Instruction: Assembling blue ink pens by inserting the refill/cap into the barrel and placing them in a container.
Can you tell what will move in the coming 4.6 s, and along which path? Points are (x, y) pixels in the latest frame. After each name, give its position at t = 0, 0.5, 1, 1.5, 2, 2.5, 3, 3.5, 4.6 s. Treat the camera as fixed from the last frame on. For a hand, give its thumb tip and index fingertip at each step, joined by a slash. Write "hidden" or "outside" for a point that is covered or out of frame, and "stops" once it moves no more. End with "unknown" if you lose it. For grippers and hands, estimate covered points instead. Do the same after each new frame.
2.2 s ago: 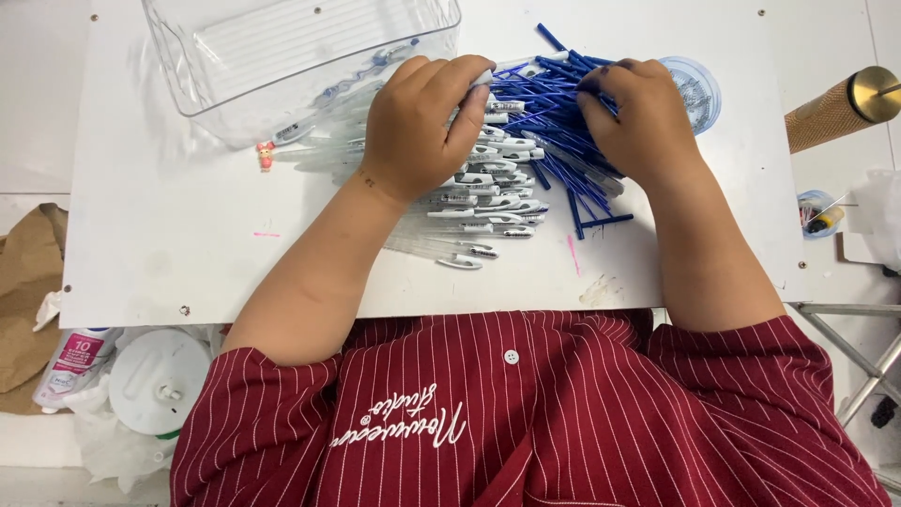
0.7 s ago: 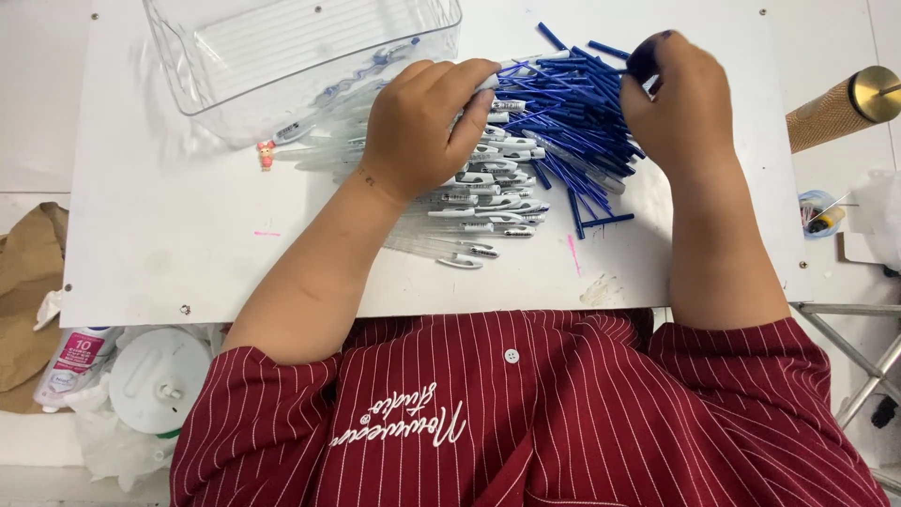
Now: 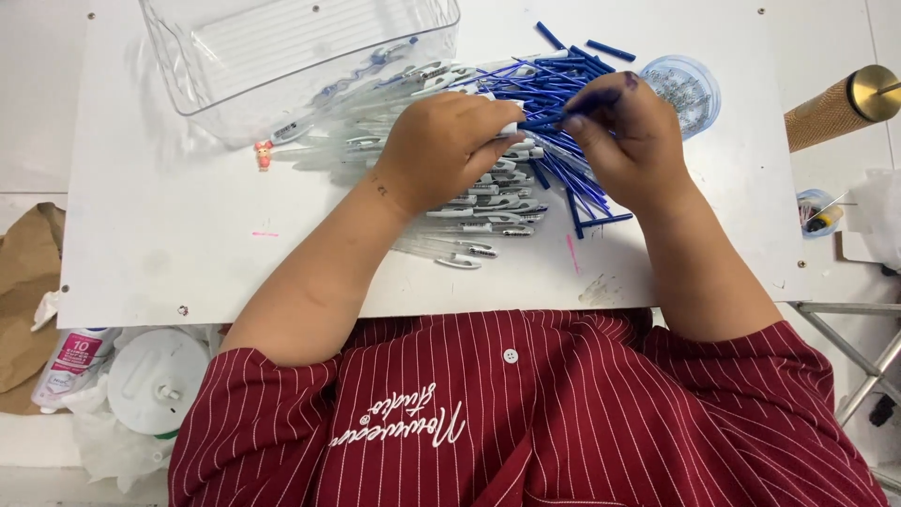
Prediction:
clear pen barrel with white clip: (496, 128) (499, 132) (490, 138) (505, 139) (512, 154) (509, 115) (518, 136) (484, 71) hidden
short blue pen cap: (541, 124) (540, 126) (532, 129) (536, 132) (536, 147) (560, 111) (542, 86) (524, 60) hidden
left hand: (520, 136)/(518, 117) (513, 137)/(511, 124) (524, 146)/(522, 126) (516, 146)/(515, 130) (523, 163)/(522, 143) (512, 124)/(511, 104) (521, 143)/(520, 133) (470, 76)/(487, 60) (482, 124)/(471, 102)
right hand: (569, 121)/(573, 106) (556, 131)/(554, 115) (562, 129)/(558, 118) (558, 137)/(556, 126) (535, 149)/(535, 154) (569, 114)/(566, 107) (566, 128)/(564, 151) (608, 86)/(596, 54) (649, 71)/(658, 67)

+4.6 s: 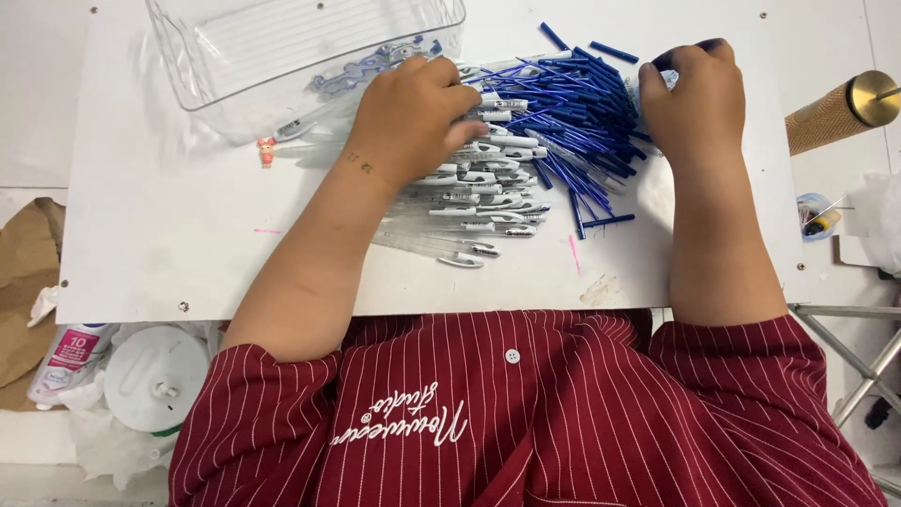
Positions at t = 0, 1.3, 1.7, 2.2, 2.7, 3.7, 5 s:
left hand: (483, 123)/(472, 102) (476, 114)/(468, 105) (468, 113)/(459, 103) (463, 109)/(452, 99) (461, 107)/(454, 94) (475, 91)/(465, 76) (468, 80)/(462, 68)
right hand: (651, 71)/(660, 67) (661, 84)/(682, 80) (666, 90)/(679, 79) (661, 95)/(671, 81) (671, 92)/(681, 77) (641, 77)/(651, 64) (687, 97)/(684, 65)

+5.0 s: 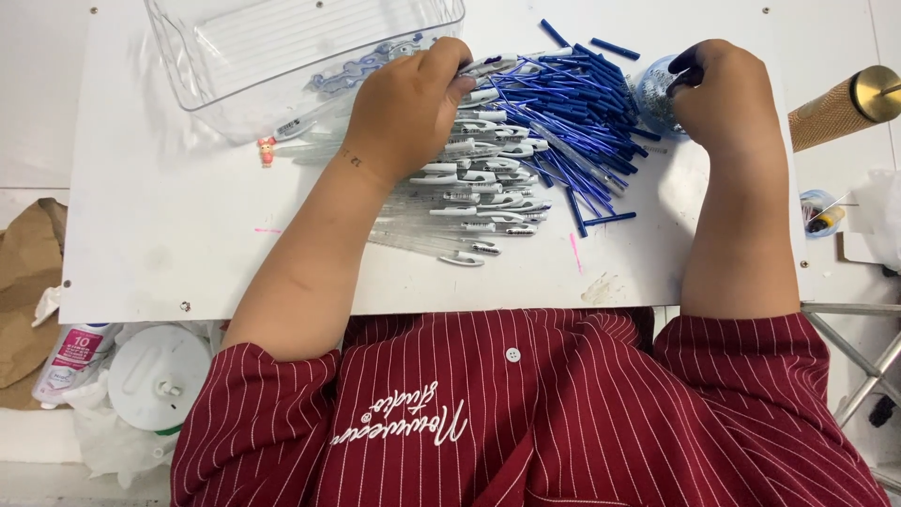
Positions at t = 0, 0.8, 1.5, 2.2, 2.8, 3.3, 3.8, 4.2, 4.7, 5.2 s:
clear pen barrel with white clip: (472, 70) (472, 72) (510, 104) (523, 116) (476, 55) (491, 72) stops
left hand: (467, 77)/(461, 66) (469, 80)/(463, 71) (505, 114)/(518, 87) (513, 127)/(528, 106) (477, 68)/(480, 37) (488, 84)/(495, 51) stops
right hand: (689, 93)/(685, 61) (683, 75)/(692, 66) (562, 113)/(561, 97) (559, 118)/(566, 117) (572, 121)/(568, 108) (564, 123)/(566, 107) (538, 157)/(552, 133) (554, 132)/(560, 123) (563, 133)/(566, 119) (573, 106)/(577, 97)

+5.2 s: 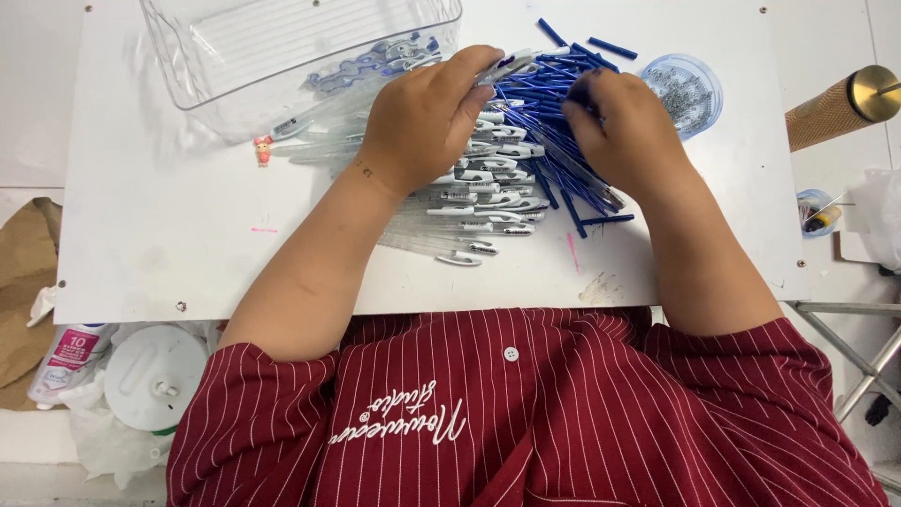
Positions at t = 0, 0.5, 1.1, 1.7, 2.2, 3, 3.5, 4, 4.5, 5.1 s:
clear pen barrel with white clip: (493, 73) (492, 74) (509, 96) (514, 103) (518, 109) (520, 111) (435, 28) (459, 42) (471, 50) (509, 94)
long blue ink refill: hidden (578, 111) (653, 83) (642, 99) (625, 107) (613, 95) hidden hidden hidden hidden
left hand: (488, 87)/(495, 54) (483, 87)/(503, 41) (502, 108)/(518, 74) (509, 112)/(522, 85) (512, 121)/(525, 95) (515, 122)/(525, 95) (438, 43)/outside (462, 57)/(459, 17) (472, 63)/(473, 24) (498, 106)/(527, 73)
right hand: (571, 106)/(575, 97) (598, 90)/(574, 76) (580, 114)/(594, 88) (567, 119)/(580, 100) (561, 119)/(569, 99) (563, 113)/(555, 115) (595, 94)/(604, 63) (596, 108)/(594, 92) (605, 101)/(604, 92) (599, 81)/(599, 72)

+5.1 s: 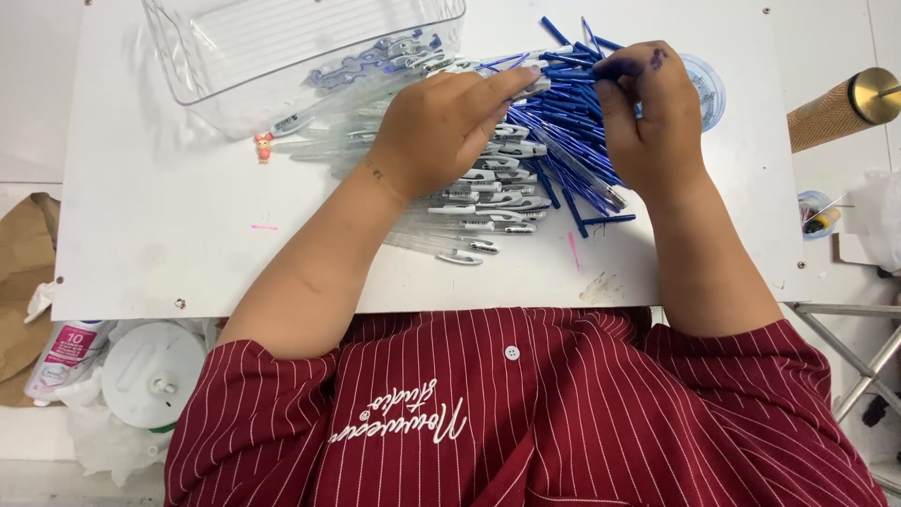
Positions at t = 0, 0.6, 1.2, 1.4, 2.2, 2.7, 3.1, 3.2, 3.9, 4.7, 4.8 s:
clear pen barrel with white clip: (512, 92) (510, 90) (515, 99) (511, 95) (521, 116) (522, 123) (527, 123) (525, 114) (452, 32) hidden hidden
short blue pen cap: (588, 76) (580, 77) (570, 91) (573, 85) (569, 110) (571, 116) (574, 119) (572, 108) (486, 26) hidden hidden
left hand: (500, 104)/(531, 71) (501, 101)/(525, 64) (504, 109)/(529, 80) (502, 106)/(527, 73) (511, 129)/(532, 103) (502, 136)/(533, 104) (515, 134)/(538, 104) (514, 129)/(534, 96) (414, 37)/(451, 15) (457, 90)/(446, 80) (457, 92)/(444, 83)
right hand: (603, 80)/(603, 71) (609, 80)/(609, 71) (588, 95)/(585, 84) (602, 85)/(595, 78) (587, 106)/(581, 101) (578, 116)/(576, 112) (571, 117)/(562, 108) (581, 108)/(576, 98) (619, 78)/(611, 81) (690, 71)/(695, 65) (681, 83)/(690, 74)

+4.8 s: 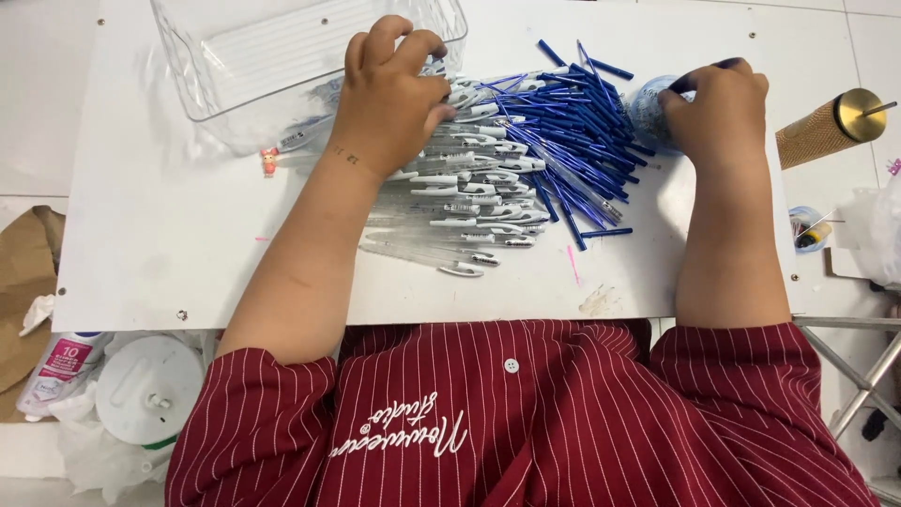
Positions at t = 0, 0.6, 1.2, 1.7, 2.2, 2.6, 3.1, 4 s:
clear pen barrel with white clip: hidden (455, 90) (478, 89) (510, 122) (513, 134) (491, 98) (496, 108) (496, 111)
left hand: (452, 105)/(439, 96) (456, 92)/(453, 80) (478, 97)/(487, 76) (509, 128)/(523, 105) (512, 141)/(525, 115) (493, 110)/(500, 84) (497, 118)/(506, 86) (496, 122)/(507, 89)
right hand: (669, 97)/(679, 88) (655, 99)/(661, 90) (663, 80)/(664, 74) (577, 115)/(565, 105) (550, 140)/(537, 112) (549, 143)/(549, 125) (553, 143)/(559, 133) (548, 152)/(546, 140)

